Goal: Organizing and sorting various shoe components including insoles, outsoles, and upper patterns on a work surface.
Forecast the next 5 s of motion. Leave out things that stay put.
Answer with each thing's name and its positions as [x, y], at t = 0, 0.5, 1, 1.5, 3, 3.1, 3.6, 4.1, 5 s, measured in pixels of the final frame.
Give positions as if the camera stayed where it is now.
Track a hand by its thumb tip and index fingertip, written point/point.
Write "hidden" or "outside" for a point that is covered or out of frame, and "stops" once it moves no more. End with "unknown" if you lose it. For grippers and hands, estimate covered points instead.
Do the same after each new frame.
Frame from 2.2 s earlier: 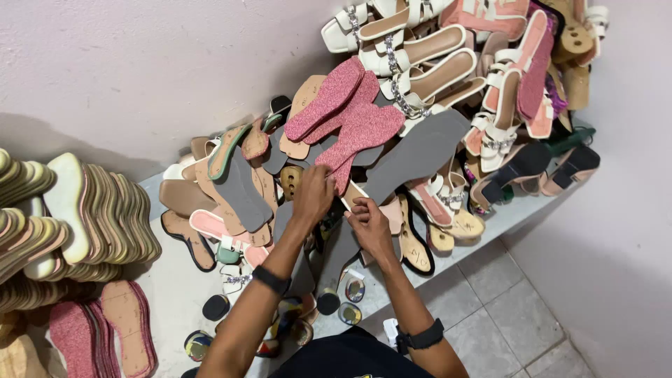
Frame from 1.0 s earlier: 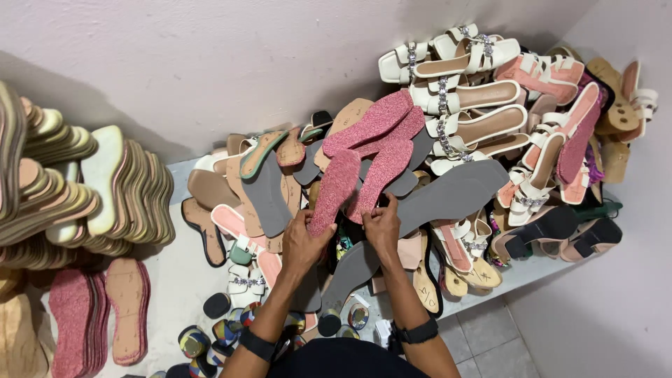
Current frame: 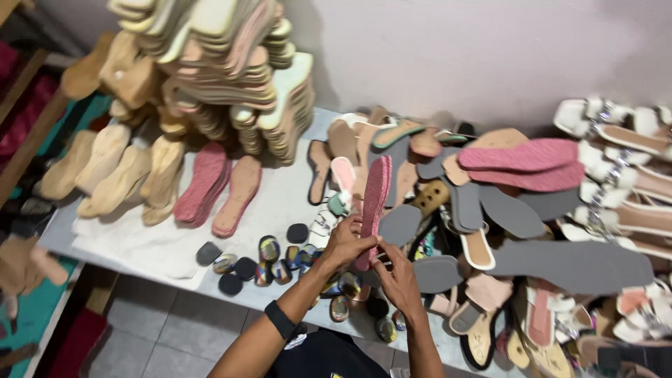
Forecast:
pink speckled insole: [372, 210] [268, 207] [235, 197] [252, 192] stops
pink speckled insole: [381, 210] [272, 207] [236, 196] [253, 189] stops
pair of pink speckled insoles: [522, 164] [522, 164] [522, 164] [522, 164] [522, 164] [522, 164] [530, 167] [535, 168] [382, 189]
left hand: [377, 239]/[366, 221] [258, 227]/[273, 220] [215, 207]/[234, 215] [241, 215]/[246, 208] [429, 228]/[429, 215] [448, 214]/[446, 203] [484, 176]/[496, 150] [499, 181]/[499, 157] [379, 228]/[365, 195]
right hand: [374, 257]/[378, 238] [284, 218]/[280, 215] [253, 206]/[254, 209] [263, 194]/[266, 198] [450, 232]/[454, 233] [463, 221]/[467, 221] [484, 187]/[488, 182] [497, 188]/[501, 184] [389, 227]/[388, 209]

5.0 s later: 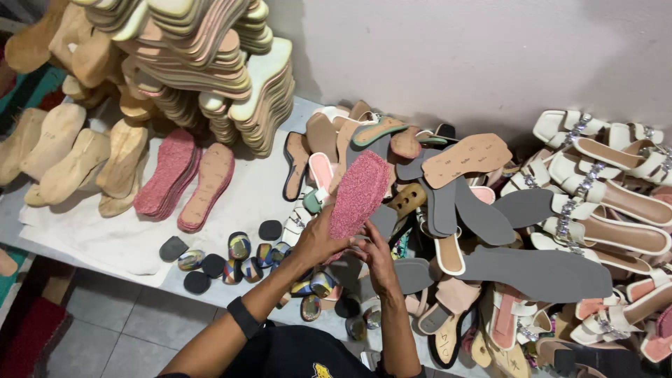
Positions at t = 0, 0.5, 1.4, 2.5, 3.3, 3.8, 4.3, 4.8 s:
pair of pink speckled insoles: [357, 197] [256, 214] [231, 184] [225, 184] stops
pink insole with tan backing: [406, 143] [406, 143] [406, 143] [406, 143] [406, 143] [406, 143] [414, 146] [361, 180]
left hand: [352, 240]/[338, 204] [252, 245]/[250, 219] [228, 210]/[222, 190] [230, 217]/[210, 176] [288, 222]/[289, 205] [383, 178]/[383, 164] [392, 166]/[397, 149] [351, 185]/[357, 175]
right hand: [362, 239]/[362, 219] [259, 235]/[264, 228] [232, 204]/[248, 197] [231, 197]/[265, 184] [312, 221]/[328, 217] [397, 183]/[405, 172] [403, 168]/[417, 155] [357, 186]/[378, 171]

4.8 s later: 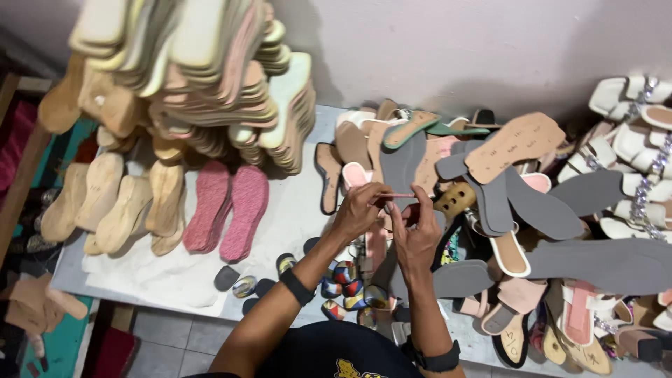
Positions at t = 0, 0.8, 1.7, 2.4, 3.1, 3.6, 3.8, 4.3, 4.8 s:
pink insole with tan backing: [394, 195] [240, 227] [250, 208] [222, 204] [224, 198] [214, 210] stops
gray block heel: [226, 278] [226, 278] [226, 278] [226, 278] [226, 278] [226, 278] [235, 280] [243, 278] [286, 285]
multicolored block heel: [310, 270] [310, 270] [310, 270] [310, 270] [310, 270] [310, 270] [309, 268] [302, 263] [322, 282]
left hand: [384, 201]/[388, 189] [230, 224]/[226, 217] [245, 207]/[242, 196] [217, 213]/[207, 194] [232, 227]/[220, 199] [240, 255]/[239, 248] [236, 274]/[234, 268] [243, 291]/[246, 262] [290, 294]/[287, 270]
right hand: [392, 205]/[413, 186] [247, 238]/[251, 230] [251, 224]/[267, 203] [225, 221]/[236, 196] [233, 232]/[228, 214] [304, 255]/[312, 244] [303, 277]/[317, 260] [297, 269]/[298, 253] [333, 282]/[338, 256]

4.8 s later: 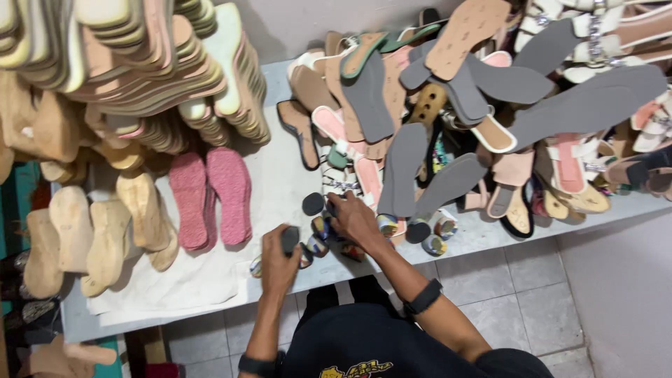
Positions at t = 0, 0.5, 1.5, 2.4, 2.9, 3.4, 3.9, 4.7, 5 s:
gray insole: [404, 170] [404, 170] [404, 160] [379, 182] [359, 192] [356, 184] [364, 186] [279, 193] [272, 180]
gray insole: hidden hidden hidden [412, 154] [400, 166] [410, 153] [370, 191] [281, 195] [272, 182]
gray block heel: [290, 239] [380, 224] [336, 202] hidden hidden hidden hidden hidden hidden
black-tipped round heel: [418, 231] [411, 217] hidden hidden hidden hidden hidden hidden hidden
left hand: [297, 246]/[285, 225] [382, 235]/[385, 210] [345, 215]/[332, 195] [376, 193]/[372, 187] [356, 198]/[353, 194] [357, 192]/[351, 183] [365, 192]/[357, 184] [281, 216]/[274, 210] [279, 216]/[262, 205]
right hand: [334, 221]/[330, 195] [409, 232]/[411, 207] [387, 200]/[398, 173] [390, 204]/[389, 195] [403, 190]/[404, 182] [418, 178]/[416, 164] [381, 211]/[380, 186] [299, 219]/[292, 194] [285, 206]/[286, 183]

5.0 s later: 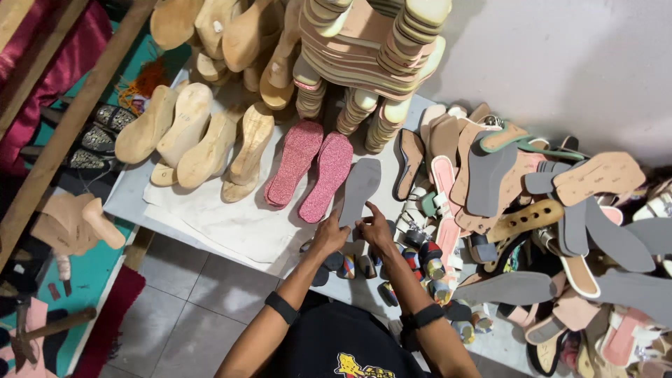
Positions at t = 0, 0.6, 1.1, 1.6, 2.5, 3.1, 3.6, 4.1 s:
gray insole: [487, 178] [487, 178] [487, 178] [488, 174] [443, 208] [433, 213] [425, 216] [381, 213]
gray insole: hidden hidden hidden [497, 174] [493, 180] [464, 210] [429, 214] [385, 212]
left hand: [348, 227]/[336, 209] [357, 242]/[349, 221] [406, 232]/[403, 228] [445, 235]/[437, 237] [430, 233]/[427, 220] [426, 236]/[419, 222] [414, 238]/[412, 227] [377, 236]/[369, 220]
right hand: [357, 222]/[366, 203] [361, 222]/[375, 207] [455, 225]/[463, 223] [473, 207]/[488, 206] [478, 213]/[494, 206] [464, 244]/[464, 230] [432, 253]/[434, 232] [386, 247]/[389, 225]

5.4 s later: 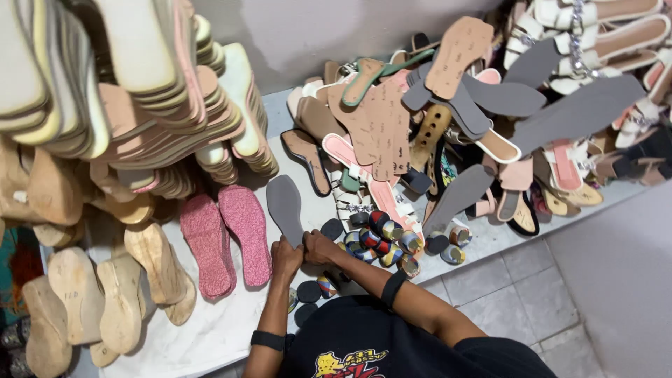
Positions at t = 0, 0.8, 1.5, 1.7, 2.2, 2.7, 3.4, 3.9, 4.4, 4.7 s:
gray insoles bunch: [456, 200] [456, 200] [455, 192] [456, 189] [453, 187] [419, 195] [325, 217] [301, 215] [297, 210] [295, 208]
left hand: [300, 245]/[288, 239] [386, 226]/[386, 216] [439, 207]/[429, 191] [445, 207]/[432, 191] [439, 203]/[433, 194] [393, 206]/[398, 189] [321, 231]/[308, 221] [303, 235]/[289, 223] [297, 235]/[282, 218] [297, 238]/[285, 223]
right hand: [303, 251]/[307, 241] [411, 229]/[410, 217] [456, 215]/[455, 203] [450, 214]/[453, 203] [453, 210]/[459, 190] [424, 203]/[424, 191] [343, 239]/[336, 209] [320, 237]/[316, 210] [317, 230]/[314, 207] [319, 228]/[311, 208]

